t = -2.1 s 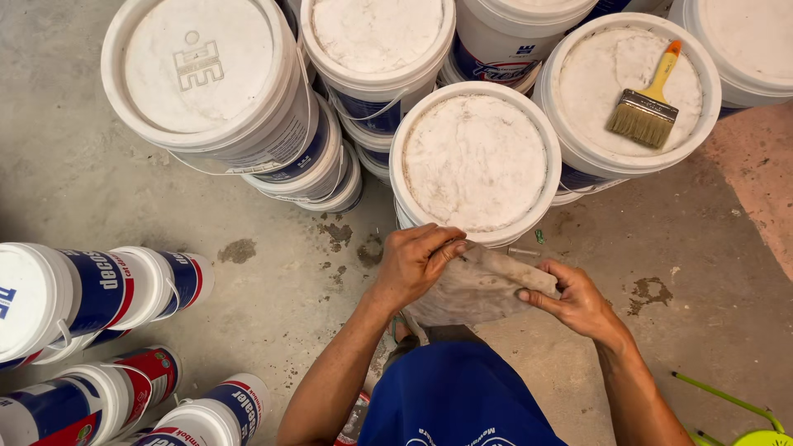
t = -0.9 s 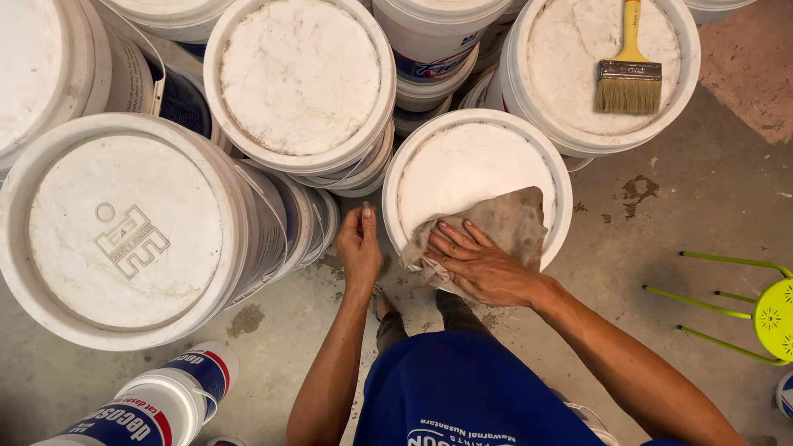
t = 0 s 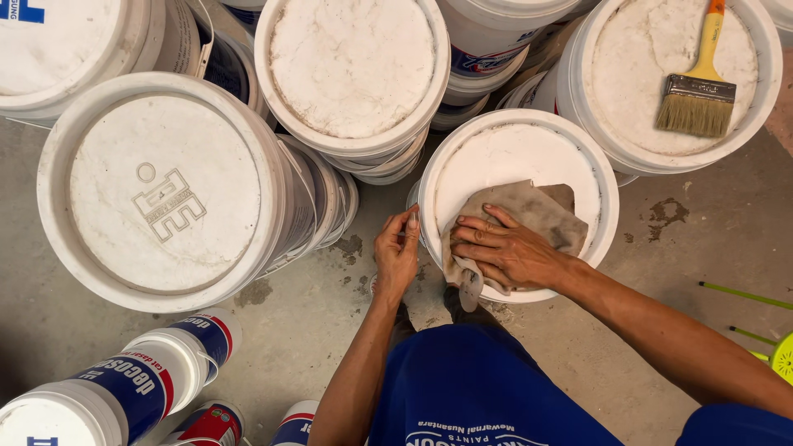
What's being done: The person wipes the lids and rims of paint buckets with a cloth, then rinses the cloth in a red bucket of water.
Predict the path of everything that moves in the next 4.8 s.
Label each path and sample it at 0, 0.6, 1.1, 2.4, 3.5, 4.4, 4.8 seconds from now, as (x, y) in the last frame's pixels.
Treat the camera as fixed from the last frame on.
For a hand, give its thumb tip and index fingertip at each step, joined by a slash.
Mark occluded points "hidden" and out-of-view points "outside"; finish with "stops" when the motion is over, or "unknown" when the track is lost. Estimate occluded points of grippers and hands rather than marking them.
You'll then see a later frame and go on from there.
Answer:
grey-brown wiping cloth: (518, 229) (531, 165) (515, 242) (543, 190) (531, 210) (501, 199) (509, 175)
left hand: (415, 228)/(420, 216) (421, 234)/(418, 216) (402, 219)/(416, 213) (423, 232)/(413, 217) (418, 259)/(404, 241) (406, 247)/(397, 233) (566, 201)/(519, 171)
right hand: (475, 266)/(452, 256) (522, 185)/(555, 152) (487, 285)/(458, 267) (524, 204)/(566, 178) (520, 249)/(501, 211) (468, 250)/(445, 213) (483, 284)/(486, 254)

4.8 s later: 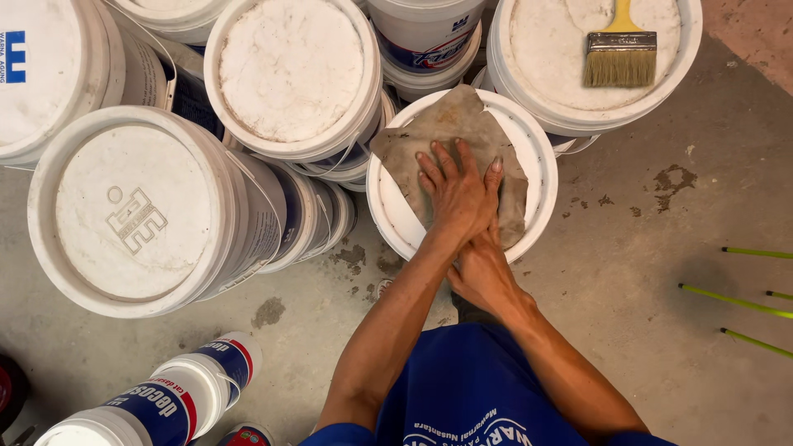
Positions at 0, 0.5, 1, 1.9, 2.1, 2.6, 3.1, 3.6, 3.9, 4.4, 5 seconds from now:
grey-brown wiping cloth: (449, 155) (500, 197) (495, 196) (464, 225) (442, 237) (451, 243) (400, 209) (463, 240) (404, 218) (491, 209) (456, 160)
left hand: (503, 170)/(461, 151) (505, 244)/(526, 227) (499, 236)/(524, 197) (457, 259)/(472, 266) (435, 271)/(446, 273) (456, 279)/(446, 278) (396, 231)/(388, 229) (464, 263)/(471, 266) (398, 226)/(389, 226) (527, 233)/(532, 220) (359, 185)/(359, 171)
right hand: (441, 263)/(441, 234) (561, 273)/(554, 263) (570, 293)/(567, 280) (491, 235)/(492, 235) (471, 271)/(473, 269) (484, 276)/(484, 278) (398, 253)/(402, 252) (503, 266)/(500, 267) (416, 242)/(412, 242) (555, 237)/(531, 211) (434, 146)/(473, 117)

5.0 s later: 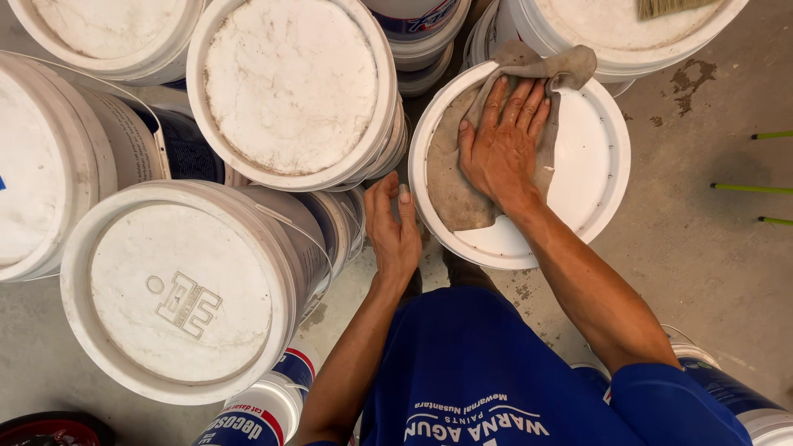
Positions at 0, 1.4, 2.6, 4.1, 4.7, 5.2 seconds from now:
grey-brown wiping cloth: (493, 139) (452, 184) (540, 112) (569, 219) (537, 232) (530, 181)
left hand: (404, 202)/(394, 181) (349, 241)/(379, 224) (359, 215)/(376, 211) (343, 221)/(353, 215) (364, 204)/(374, 198) (362, 209)/(372, 202)
right hand: (466, 129)/(503, 85) (402, 185)/(408, 168) (492, 96)/(563, 66) (568, 272)/(542, 235) (525, 285)/(500, 250) (478, 220)/(459, 177)

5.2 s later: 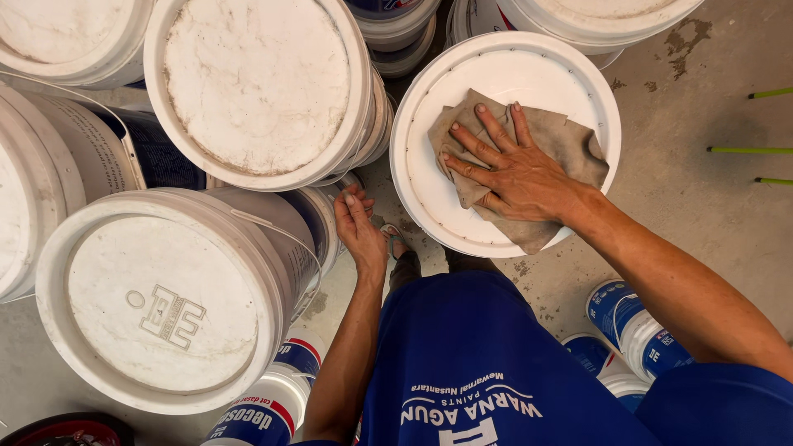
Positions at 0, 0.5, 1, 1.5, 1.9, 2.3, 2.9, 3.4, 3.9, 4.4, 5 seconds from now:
grey-brown wiping cloth: (518, 164) (526, 193) (522, 189) (530, 165) (540, 143) (540, 143) (540, 148) (507, 185) (506, 165) (486, 104) (456, 139)
left hand: (348, 203)/(357, 194) (336, 213)/(344, 206) (351, 204)/(357, 196) (367, 195)/(370, 185) (410, 191)/(389, 179) (410, 194)/(389, 181) (411, 196)/(390, 181) (412, 196)/(389, 179) (411, 198)/(390, 181) (402, 210)/(390, 184) (369, 202)/(393, 180)
right hand: (466, 208)/(444, 164) (511, 252)/(471, 221) (490, 259)/(462, 217) (492, 190)/(481, 156) (502, 226)/(498, 223) (490, 228)/(491, 237) (503, 205)/(500, 202) (477, 253)/(468, 247) (475, 223)/(461, 197) (431, 124)/(428, 104) (414, 186)/(413, 142)

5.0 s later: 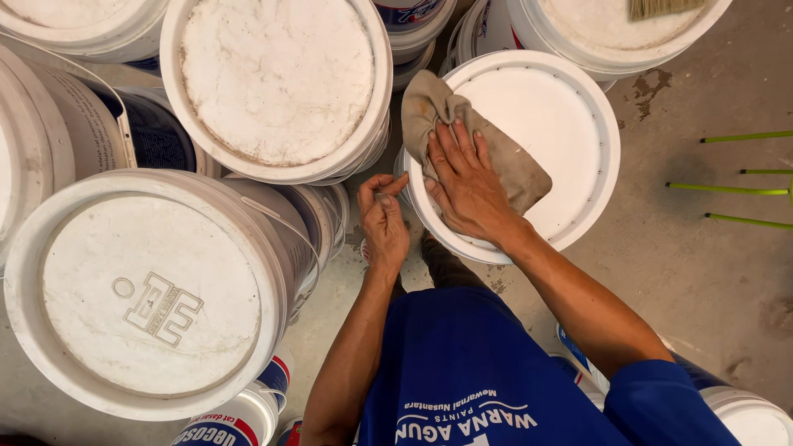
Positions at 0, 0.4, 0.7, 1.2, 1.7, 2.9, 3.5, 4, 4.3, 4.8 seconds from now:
grey-brown wiping cloth: (468, 146) (504, 158) (548, 121) (497, 102) (581, 102) (471, 134) (540, 193) (532, 114) (559, 169) (449, 181)
left hand: (383, 199)/(407, 181) (382, 200)/(404, 179) (387, 204)/(400, 182) (375, 209)/(383, 190) (381, 203)/(382, 183) (349, 224)/(348, 203) (366, 220)/(363, 201) (396, 184)/(384, 168) (403, 172)/(385, 163) (358, 211)/(354, 181)
right hand: (427, 188)/(428, 145) (469, 208)/(452, 174) (511, 141)/(530, 99) (437, 126)/(476, 80) (569, 141)/(589, 100) (441, 99)/(467, 72) (533, 263)/(520, 234) (505, 101)/(504, 63) (542, 224)/(544, 197) (442, 241)/(410, 213)

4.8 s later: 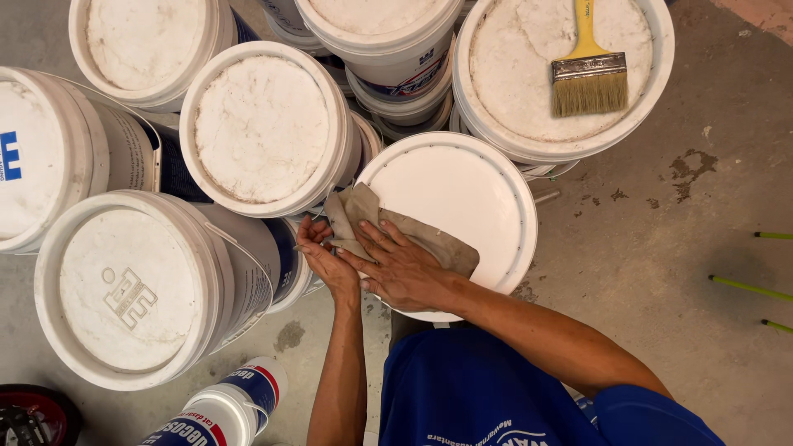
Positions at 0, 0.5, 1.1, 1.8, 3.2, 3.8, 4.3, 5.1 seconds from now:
grey-brown wiping cloth: (396, 238) (432, 193) (318, 204) (240, 152) stops
white paint bucket with plain lid: (442, 227) (442, 227) (442, 227) (434, 227) (649, 330) (580, 269) (585, 264) (526, 286)
left hand: (300, 251)/(309, 226) (306, 259)/(314, 242) (316, 247)/(332, 239) (376, 171)/(362, 198) (609, 285)/(568, 287) (575, 244)/(546, 243) (582, 248)/(551, 238) (283, 167)/(269, 175)
right hand: (361, 290)/(340, 261) (400, 220)/(390, 184) (322, 207)/(306, 169) (501, 240)/(520, 246) (721, 354)/(698, 360) (605, 292)/(594, 306) (593, 290)/(610, 296) (313, 179)/(315, 177)

